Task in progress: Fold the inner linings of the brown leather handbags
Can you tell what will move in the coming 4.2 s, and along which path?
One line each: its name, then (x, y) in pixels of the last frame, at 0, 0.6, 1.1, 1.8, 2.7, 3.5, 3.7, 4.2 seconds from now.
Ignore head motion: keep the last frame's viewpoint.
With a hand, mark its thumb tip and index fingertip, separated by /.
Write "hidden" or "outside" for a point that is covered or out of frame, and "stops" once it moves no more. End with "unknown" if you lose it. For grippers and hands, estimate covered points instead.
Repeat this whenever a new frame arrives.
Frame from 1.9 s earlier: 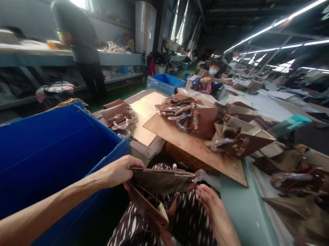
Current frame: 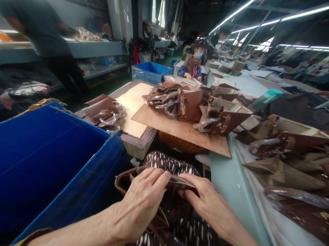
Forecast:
brown leather handbag with olive lining: (157, 205) (159, 193) (160, 194) (158, 192) stops
left hand: (162, 194)/(173, 183) (163, 179)/(173, 181) (170, 181)/(174, 185) (169, 176)/(166, 184) (159, 168)/(157, 173) (157, 167)/(156, 171) (158, 167)/(160, 167) (159, 170)/(161, 175)
right hand: (184, 191)/(176, 185) (180, 178)/(178, 181) (178, 184)/(174, 181) (178, 175)/(177, 182) (177, 172)/(176, 183) (178, 172)/(177, 182) (179, 173)/(178, 183) (177, 173)/(173, 178)

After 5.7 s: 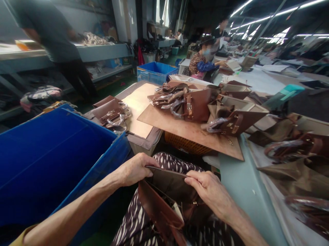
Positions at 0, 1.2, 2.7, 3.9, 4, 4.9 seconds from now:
brown leather handbag with olive lining: (169, 202) (160, 204) (159, 207) (147, 201) (149, 206) (159, 207)
left hand: (150, 176)/(160, 177) (156, 176)/(158, 176) (150, 159)/(155, 158) (132, 182)/(152, 183) (133, 185)/(152, 184) (168, 178)/(171, 183)
right hand: (187, 178)/(190, 190) (166, 171)/(170, 181) (151, 171)/(152, 178) (176, 188)/(182, 189) (177, 199)/(177, 193) (181, 197)/(179, 195)

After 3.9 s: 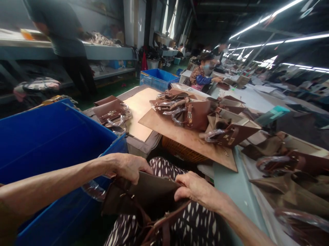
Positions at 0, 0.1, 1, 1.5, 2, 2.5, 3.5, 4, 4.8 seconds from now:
brown leather handbag with olive lining: (149, 205) (151, 210) (160, 212) (160, 213) (159, 209) (158, 208) hidden hidden (156, 209)
left hand: (136, 184)/(155, 186) (137, 187)/(154, 188) (170, 182)/(172, 188) (169, 190)/(170, 199) (167, 178)/(167, 186) (164, 178)/(163, 182) unknown
right hand: (178, 194)/(183, 194) (178, 204)/(178, 198) (182, 202)/(179, 200) (179, 199)/(176, 200) (177, 189)/(181, 197) (177, 185)/(179, 195) unknown

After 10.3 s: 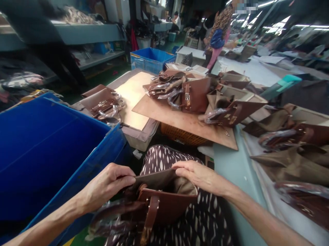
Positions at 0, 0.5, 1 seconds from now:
left hand: (137, 177)/(132, 191) (139, 182)/(131, 199) (136, 181)/(128, 196)
right hand: (175, 170)/(176, 180) (184, 180)/(188, 189) (178, 172)/(185, 187)

